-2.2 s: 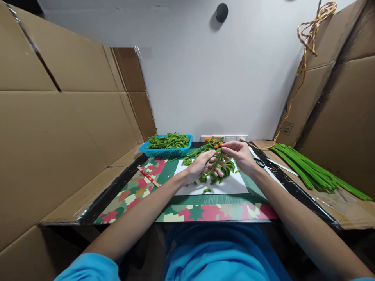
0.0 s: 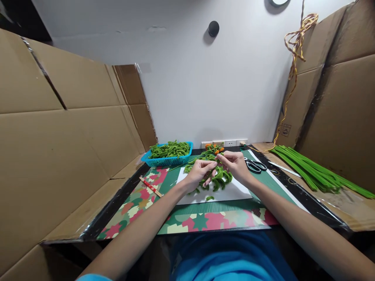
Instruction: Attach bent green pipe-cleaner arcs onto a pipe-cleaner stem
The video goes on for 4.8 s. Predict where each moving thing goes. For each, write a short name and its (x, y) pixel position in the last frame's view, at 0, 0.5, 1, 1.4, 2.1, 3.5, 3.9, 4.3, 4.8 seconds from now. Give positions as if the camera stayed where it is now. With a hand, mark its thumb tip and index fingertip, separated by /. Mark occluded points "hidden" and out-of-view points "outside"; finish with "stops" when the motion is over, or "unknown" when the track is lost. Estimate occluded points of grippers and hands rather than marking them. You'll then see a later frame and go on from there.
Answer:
green pipe-cleaner stem with arcs: (216, 161) (216, 160) (217, 160) (218, 159) (224, 158) (221, 154) (220, 156) (223, 155) (223, 155)
left hand: (219, 163)/(216, 174) (219, 162)/(218, 169) (218, 158)/(219, 169) (217, 158)/(216, 173) (218, 163)/(210, 173) (213, 158)/(207, 167) (213, 157)/(205, 168) (214, 158)/(207, 168) (213, 155)/(210, 168)
right hand: (218, 156)/(224, 168) (217, 155)/(220, 166) (220, 154)/(214, 162) (222, 152)/(216, 161) (235, 143)/(226, 151) (233, 142)/(226, 153) (232, 143)/(228, 157) (234, 142)/(230, 155) (235, 142)/(232, 156)

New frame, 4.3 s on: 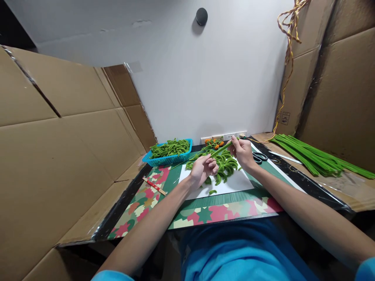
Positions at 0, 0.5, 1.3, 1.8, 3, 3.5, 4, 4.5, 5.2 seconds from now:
green pipe-cleaner stem with arcs: (221, 149) (222, 149) (220, 148) (220, 147) (211, 153) (214, 153) stops
left hand: (212, 153)/(207, 163) (211, 150)/(210, 163) (211, 150)/(211, 157) (212, 151)/(211, 154) (211, 152)/(209, 153) (211, 152)/(209, 154) (213, 153)/(210, 156) stops
right hand: (231, 135)/(228, 149) (233, 135)/(230, 149) (231, 136)/(230, 151) (229, 137)/(231, 150) (217, 152)/(218, 154) (218, 153)/(218, 155) (218, 153)/(219, 154) (217, 155)/(218, 157) (219, 156)/(216, 153)

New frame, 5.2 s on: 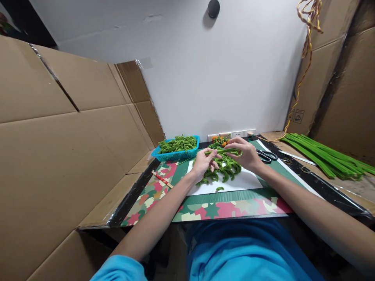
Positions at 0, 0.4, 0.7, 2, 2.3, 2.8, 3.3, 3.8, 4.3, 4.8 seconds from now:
left hand: (220, 149)/(215, 153) (220, 150)/(216, 153) (223, 150)/(218, 154) (226, 155)/(222, 158) (227, 155)/(222, 157) (223, 152)/(221, 155) (224, 155)/(221, 155) (223, 155)/(220, 154) (221, 154)/(222, 154) (222, 151)/(219, 152)
right hand: (227, 152)/(224, 149) (225, 151)/(225, 153) (224, 149)/(226, 154) (226, 159)/(224, 160) (225, 159)/(223, 160) (227, 154)/(221, 153) (226, 156)/(221, 156) (223, 154)/(221, 156) (219, 152)/(227, 155) (221, 149)/(225, 154)

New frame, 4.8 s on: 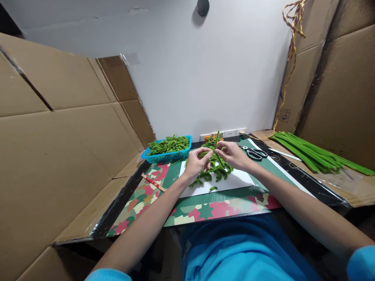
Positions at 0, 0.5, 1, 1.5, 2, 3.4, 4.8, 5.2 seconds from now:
green pipe-cleaner stem with arcs: (214, 151) (214, 151) (214, 153) (214, 153) (220, 144) (214, 151) (212, 148) (214, 146)

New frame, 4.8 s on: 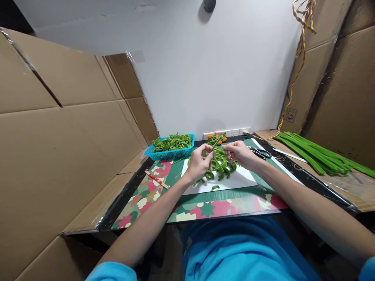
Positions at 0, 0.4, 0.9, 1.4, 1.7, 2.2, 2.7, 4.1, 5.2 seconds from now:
green pipe-cleaner stem with arcs: (214, 146) (217, 144) (216, 140) (215, 148) (215, 149) (217, 149) (216, 147) (217, 152) (218, 155)
left hand: (220, 152)/(213, 152) (217, 149)/(212, 150) (214, 147)/(213, 149) (215, 147)/(211, 149) (216, 148)/(213, 150) (218, 150)/(215, 149) (214, 147)/(210, 147) (219, 152)/(222, 154) (221, 160)/(220, 155)
right hand: (220, 146)/(227, 154) (221, 144)/(225, 153) (224, 140)/(226, 149) (213, 158)/(219, 166) (213, 157)/(221, 165) (213, 158)/(221, 165) (218, 148)/(219, 150) (219, 155)/(220, 152) (218, 161)/(219, 158)

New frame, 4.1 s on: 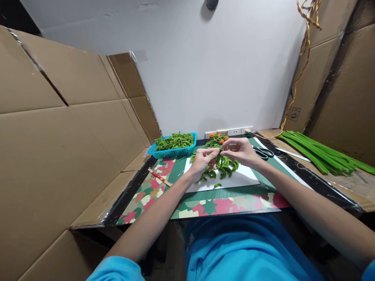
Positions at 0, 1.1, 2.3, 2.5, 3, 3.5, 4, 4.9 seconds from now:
left hand: (222, 150)/(224, 152) (223, 158)/(222, 154) (221, 156)/(219, 152) (220, 155)/(216, 148) (218, 151)/(213, 146) (220, 152)/(217, 149) (224, 152)/(220, 155) (222, 148)/(218, 152)
right hand: (221, 153)/(223, 151) (220, 160)/(221, 156) (220, 157)/(219, 153) (221, 153)/(221, 150) (220, 152)/(221, 152) (217, 156)/(223, 160) (222, 146)/(223, 146) (222, 151)/(220, 150)

